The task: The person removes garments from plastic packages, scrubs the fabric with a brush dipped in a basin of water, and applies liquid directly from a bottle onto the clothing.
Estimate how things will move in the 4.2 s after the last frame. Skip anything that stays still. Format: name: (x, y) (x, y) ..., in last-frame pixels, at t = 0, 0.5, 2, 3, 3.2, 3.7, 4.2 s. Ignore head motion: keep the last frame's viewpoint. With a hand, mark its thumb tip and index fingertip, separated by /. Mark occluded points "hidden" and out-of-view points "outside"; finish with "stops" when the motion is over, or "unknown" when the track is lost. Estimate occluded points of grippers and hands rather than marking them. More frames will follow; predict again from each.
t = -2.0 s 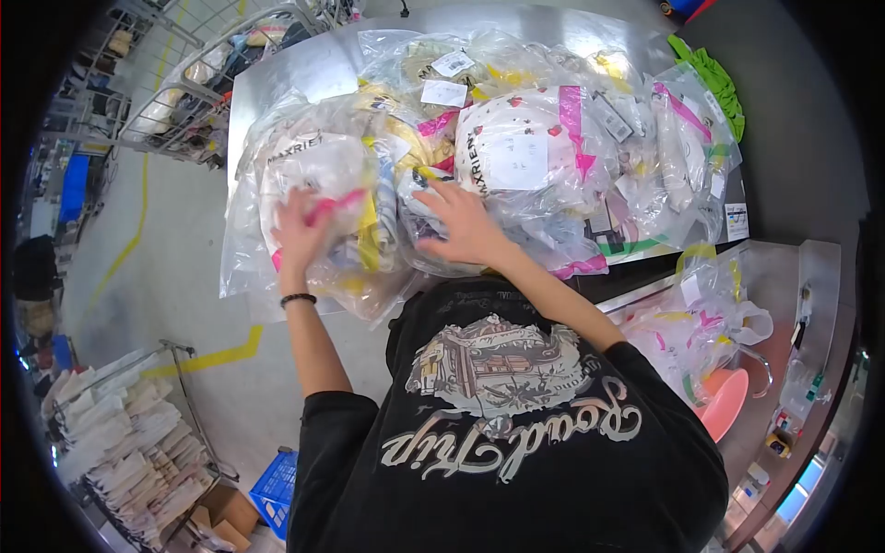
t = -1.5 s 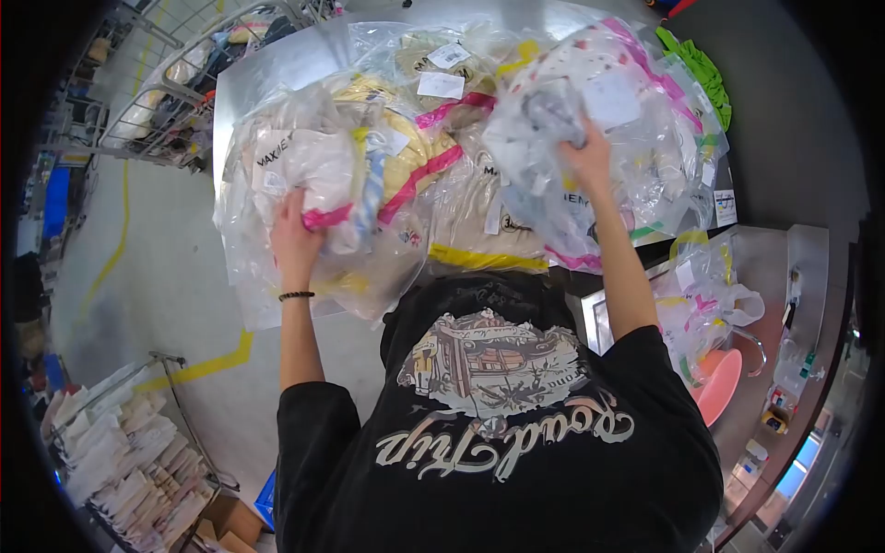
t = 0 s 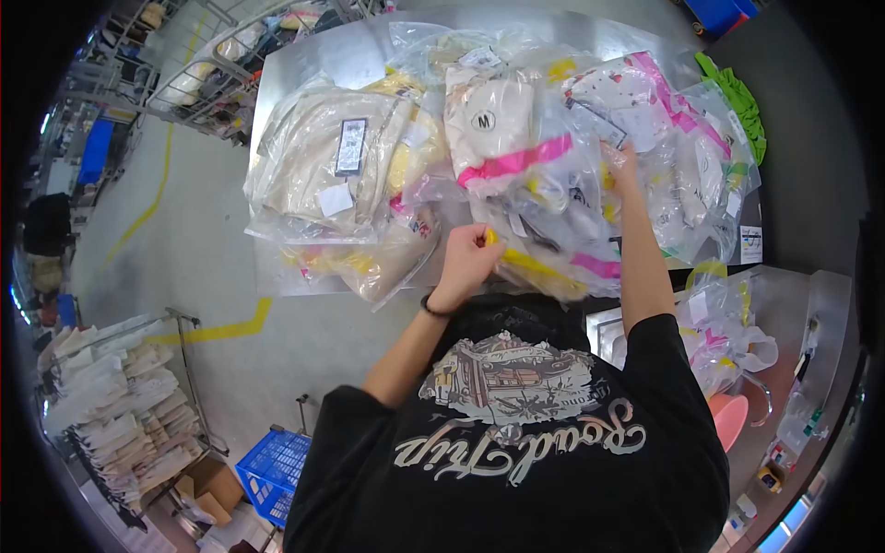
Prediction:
bagged grey garment with yellow strip: (588, 149) (569, 158) (581, 165) stops
clear MAXRIENY plastic bag with yellow strip: (532, 249) (321, 208) (328, 161) (538, 142) (534, 169) (531, 172) (511, 163)
beige drawstring trousers: (532, 245) (329, 199) (319, 155) (544, 141) (541, 169) (539, 170) (520, 161)
left hand: (497, 248)/(494, 254) (191, 378)/(171, 335) (313, 182)/(297, 168) (367, 62)/(435, 56) (440, 150)/(445, 151) (450, 173)/(445, 155) (492, 167)/(496, 152)
right hand: (597, 147)/(602, 140) (574, 159)/(582, 150) (436, 209)/(440, 195) (508, 229)/(535, 208) (522, 262)/(535, 240) (625, 248)/(633, 242) (584, 256)/(582, 253)

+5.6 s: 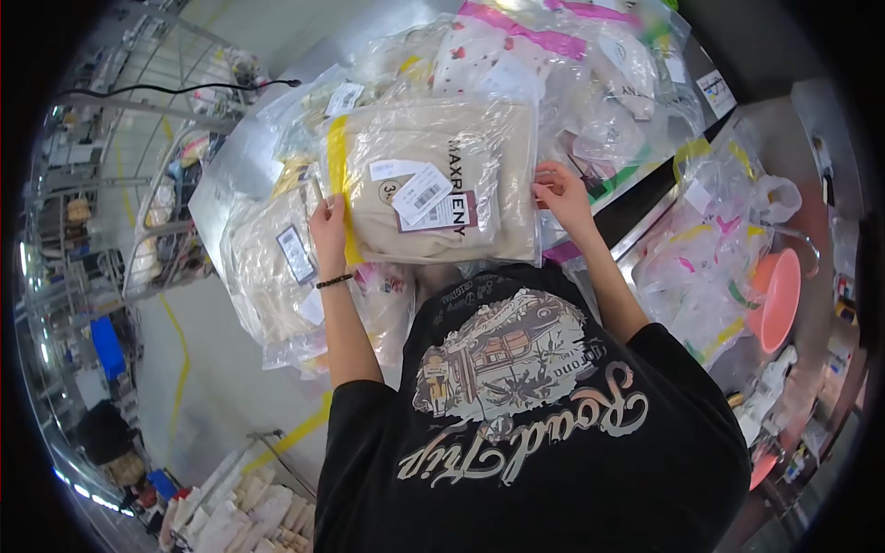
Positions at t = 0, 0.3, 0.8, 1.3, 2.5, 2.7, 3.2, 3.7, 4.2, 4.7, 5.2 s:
clear MAXRIENY plastic bag with yellow strip: (434, 182) (428, 185) (410, 188) (293, 259) (714, 308) (671, 267) (658, 287) (662, 280) (665, 261) stops
beige drawstring trousers: (437, 182) (432, 185) (422, 190) (385, 217) (463, 187) (463, 187) (469, 155) (368, 227) (473, 342) (576, 414) (653, 475)
left hand: (338, 202)/(336, 203) (322, 202)/(332, 203) (308, 213)/(320, 211) (208, 307)/(216, 307) (654, 342)/(681, 326) (710, 337)/(723, 322) (556, 174)/(531, 142) (369, 214)/(358, 200) (399, 410)/(401, 361) (574, 425)/(578, 390) (659, 494)/(678, 469)
right hand: (540, 190)/(538, 171) (533, 191)/(532, 174) (486, 208)/(505, 194) (458, 192)/(460, 179) (709, 331)/(725, 332) (666, 284)/(682, 281) (619, 262)/(620, 264) (651, 288)/(653, 282) (590, 352)/(568, 327) (615, 410)/(634, 394) (673, 467)/(673, 445)

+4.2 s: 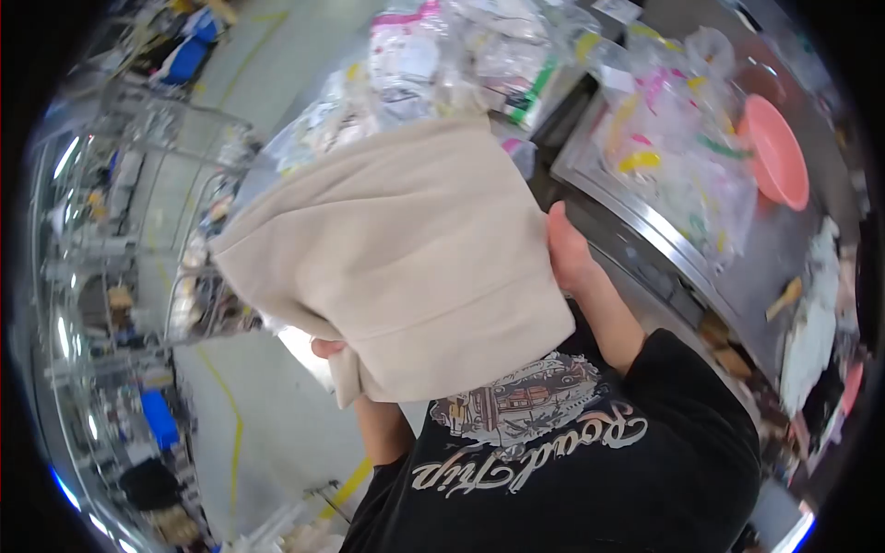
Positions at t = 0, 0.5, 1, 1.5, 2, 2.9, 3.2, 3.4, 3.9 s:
beige drawstring trousers: (408, 256) (583, 333) (726, 402) (760, 393) (759, 353) (798, 255) (776, 239) (747, 243) (745, 260)
left hand: (328, 323)/(332, 279) (565, 331)/(562, 292) (739, 422)/(754, 381) (799, 428)/(816, 355) (839, 383)/(860, 303) (759, 57)/(736, 26) (746, 106)/(748, 81) (715, 182)/(724, 157) (751, 243)/(758, 225)
right hand: (531, 220)/(504, 210) (641, 324)/(660, 300) (751, 389)/(740, 359) (750, 406)/(756, 383) (771, 403)/(774, 371) (794, 336)/(794, 328) (782, 322)/(782, 312) (776, 315)/(777, 303) (760, 317)/(771, 303)

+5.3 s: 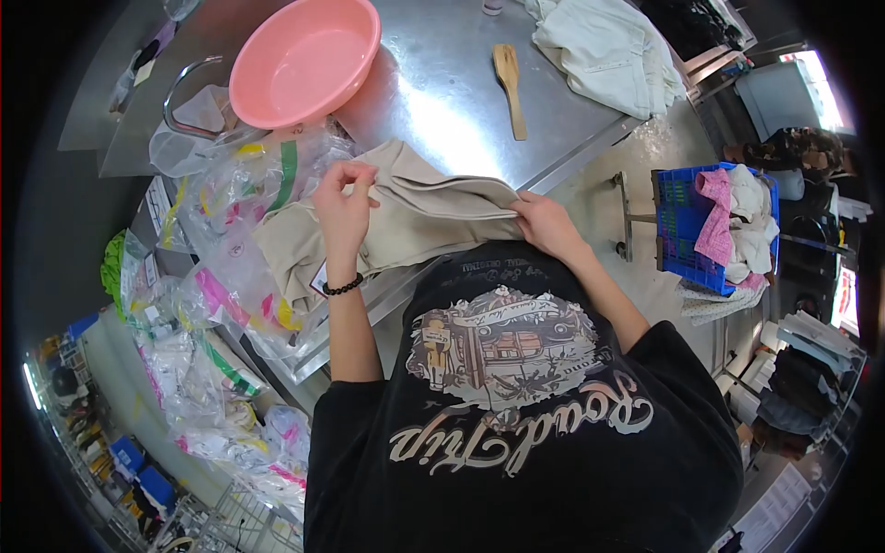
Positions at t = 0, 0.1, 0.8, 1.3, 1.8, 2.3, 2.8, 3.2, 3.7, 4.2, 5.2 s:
beige drawstring trousers: (387, 218) (392, 217) (383, 207) (391, 206) (389, 211) (390, 212) (405, 212) (405, 194) (399, 197) (392, 212) (377, 207)
left hand: (377, 177)/(372, 167) (390, 184)/(384, 169) (431, 224)/(434, 198) (392, 223)/(409, 209) (437, 258)/(446, 243) (430, 229)/(426, 222) (408, 174)/(407, 170) (408, 114)/(407, 111) (390, 123)/(395, 117) (408, 156)/(395, 147) (325, 169)/(325, 152)
right hand: (516, 222)/(510, 211) (518, 220)/(511, 209) (524, 225)/(510, 212) (544, 210)/(536, 193) (540, 215)/(536, 203) (541, 207)/(530, 190) (546, 196)/(529, 190) (545, 178)/(531, 176) (542, 179)/(539, 186) (523, 191)/(527, 192) (511, 170)/(535, 162)

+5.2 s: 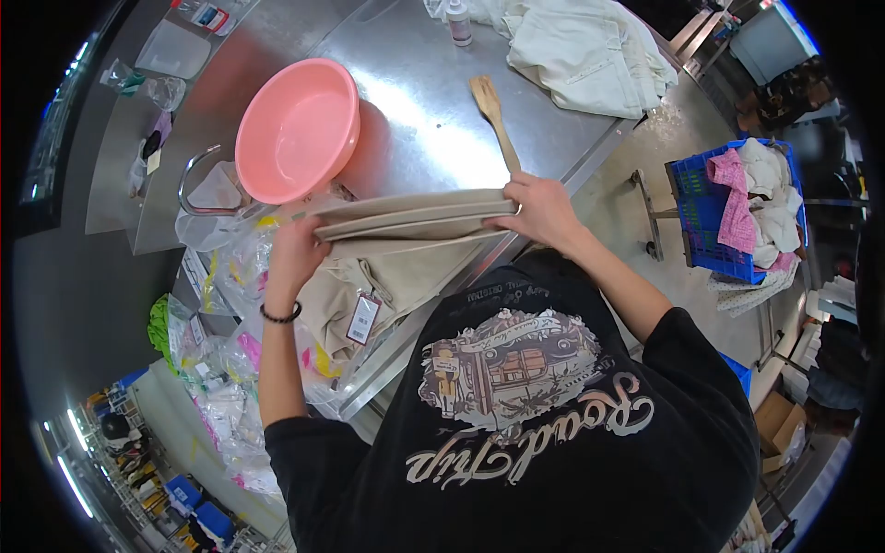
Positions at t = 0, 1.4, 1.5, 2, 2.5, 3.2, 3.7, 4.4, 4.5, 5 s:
beige drawstring trousers: (390, 260) (423, 215) stops
pink plastic basin: (297, 131) (297, 131) (297, 131) (297, 131) (298, 132) (323, 102) (320, 111) (299, 127) (301, 126) (306, 126)
wooden scrub brush: (495, 122) (495, 122) (494, 120) (510, 96) (522, 112) (401, 74) (375, 106) (440, 103) (449, 119) (505, 148)
left hand: (324, 247)/(322, 231) (393, 99)/(394, 96) (395, 119)/(391, 111) (377, 146)/(365, 147) (303, 182)/(299, 185) (311, 168)/(306, 168) (310, 172)/(305, 172) (302, 179)/(296, 181) (304, 179)/(298, 181) (311, 176)/(306, 179)
right hand: (496, 216)/(518, 202) (500, 155)/(505, 150) (490, 138)/(489, 119) (512, 113)/(501, 85) (526, 128)/(515, 100) (423, 70)/(409, 57) (405, 91)/(394, 96) (459, 119)/(443, 100) (471, 129)/(454, 111) (528, 158)/(514, 137)

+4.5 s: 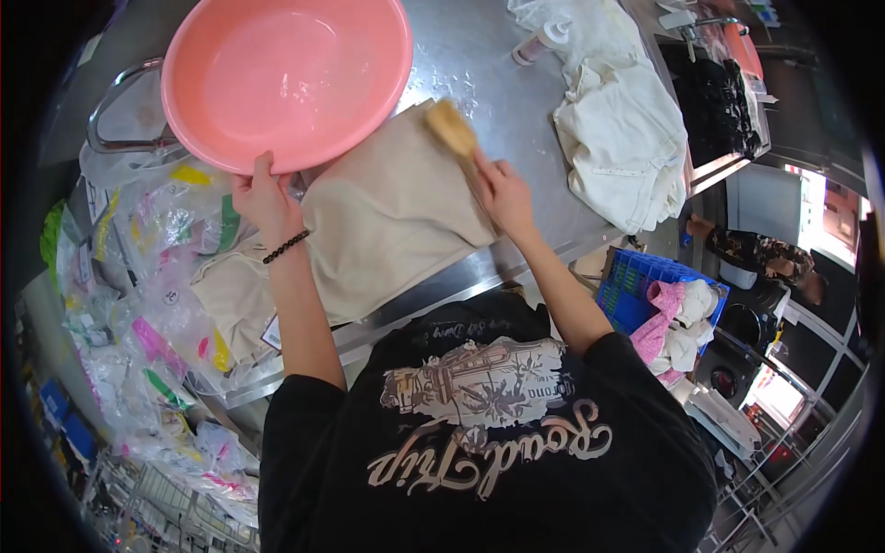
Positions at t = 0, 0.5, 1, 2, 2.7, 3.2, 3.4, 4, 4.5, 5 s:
pink plastic basin: (288, 72) (295, 75) (307, 63) (304, 78) (300, 87) (300, 84) (299, 87) (286, 89) stops
wooden scrub brush: (458, 137) (497, 197) (389, 62) (510, 237) (473, 170) (371, 51) (346, 86) (461, 158) (496, 232) (468, 169)
left hand: (262, 156)/(252, 153) (274, 156)/(264, 153) (279, 149)/(270, 145) (279, 151)/(271, 149) (284, 159)/(276, 157) (280, 155)/(276, 154) (277, 157)/(273, 157) stops
right hand: (483, 175)/(479, 147) (522, 234)/(521, 208) (430, 76)/(427, 67) (529, 279)/(536, 255) (503, 208)/(508, 183) (391, 66)/(403, 70) (397, 110)/(396, 110) (491, 201)/(498, 175) (519, 272)/(525, 248) (496, 215)/(504, 191)

